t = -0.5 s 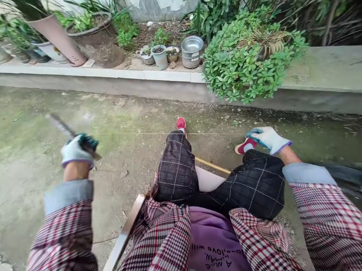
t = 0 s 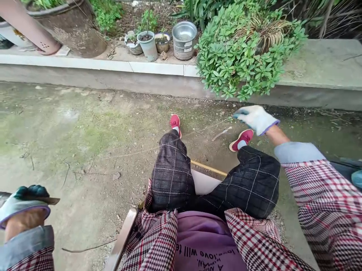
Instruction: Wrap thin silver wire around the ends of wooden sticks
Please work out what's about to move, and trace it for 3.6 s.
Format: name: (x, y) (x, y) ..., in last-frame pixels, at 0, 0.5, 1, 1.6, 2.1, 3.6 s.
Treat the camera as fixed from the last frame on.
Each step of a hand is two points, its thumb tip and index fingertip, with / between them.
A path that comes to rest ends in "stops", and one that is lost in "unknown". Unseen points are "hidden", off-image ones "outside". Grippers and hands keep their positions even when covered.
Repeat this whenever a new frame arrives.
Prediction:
long wooden stick with wire coil: hidden hidden (201, 124) (202, 137) (199, 136) (218, 154)
thin silver wire: (153, 148) (173, 145) (199, 140) (205, 155) (205, 158) (212, 168)
right hand: (241, 108)/(240, 108) (251, 136)/(251, 137) (199, 150)/(194, 149) (216, 167)/(210, 167) (219, 170)/(213, 168) (218, 167)/(214, 166)

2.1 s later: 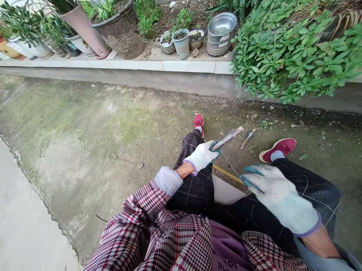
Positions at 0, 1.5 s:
long wooden stick with wire coil: (226, 140) (248, 164)
thin silver wire: (231, 166) (237, 178)
left hand: (219, 153)/(219, 151) (226, 173)/(226, 171)

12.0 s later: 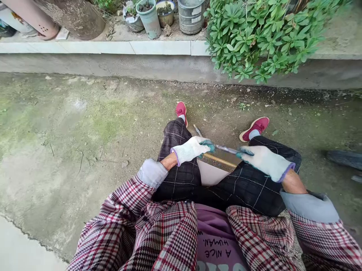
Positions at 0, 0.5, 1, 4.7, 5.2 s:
long wooden stick with wire coil: (227, 149) (217, 165) (228, 134) (223, 160) (237, 120)
thin silver wire: (222, 148) (214, 161) (221, 140) (222, 154) (248, 100)
left hand: (213, 149)/(211, 152) (215, 154)/(213, 155) (217, 150)/(216, 153) (222, 146)/(225, 146) (246, 110)/(246, 112)
right hand: (238, 154)/(238, 157) (235, 171)/(234, 173) (235, 142)/(234, 144) (242, 167)/(238, 169) unknown

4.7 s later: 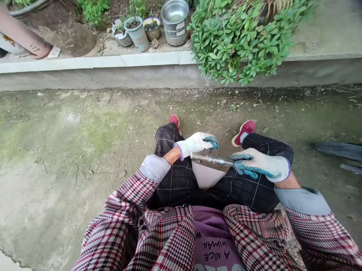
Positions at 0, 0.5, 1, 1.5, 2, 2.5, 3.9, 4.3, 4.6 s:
long wooden stick with wire coil: (216, 160) (225, 121) (234, 81) (239, 77) (240, 77) (241, 75) (246, 65) (248, 62) (249, 57)
thin silver wire: (215, 154) (233, 102) (233, 92) (235, 90) (233, 91) (235, 89) (236, 89) (238, 90) (243, 87)
left hand: (214, 147)/(217, 147) (232, 111)/(233, 113) (228, 94)/(232, 102) (230, 98)/(231, 100) (230, 98)/(227, 97) (229, 99)/(226, 99) (230, 95)/(223, 98) (231, 97)/(223, 99) (229, 103)/(225, 101)

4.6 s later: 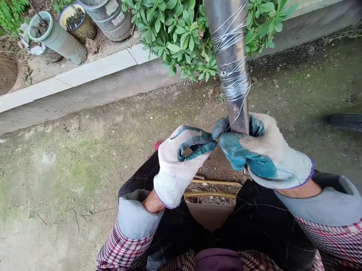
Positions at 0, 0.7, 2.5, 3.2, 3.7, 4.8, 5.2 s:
long wooden stick with wire coil: (233, 68) (248, 65) (257, 61) (264, 62) (247, 64) (226, 75) (226, 72)
thin silver wire: (233, 122) (237, 121) (240, 119) (239, 120) (233, 119) (230, 118) (227, 115)
left hand: (215, 144)/(208, 144) (217, 145)/(210, 144) (221, 150)/(213, 158) (202, 139)/(206, 128) (204, 138)/(208, 125) (213, 152)/(214, 160) (213, 149)/(214, 152)
right hand: (216, 142)/(218, 134) (218, 137)/(223, 130) (221, 133)/(227, 133) (213, 130)/(226, 134) (206, 133)/(216, 131) (209, 141)/(224, 138) (212, 131)/(228, 135)

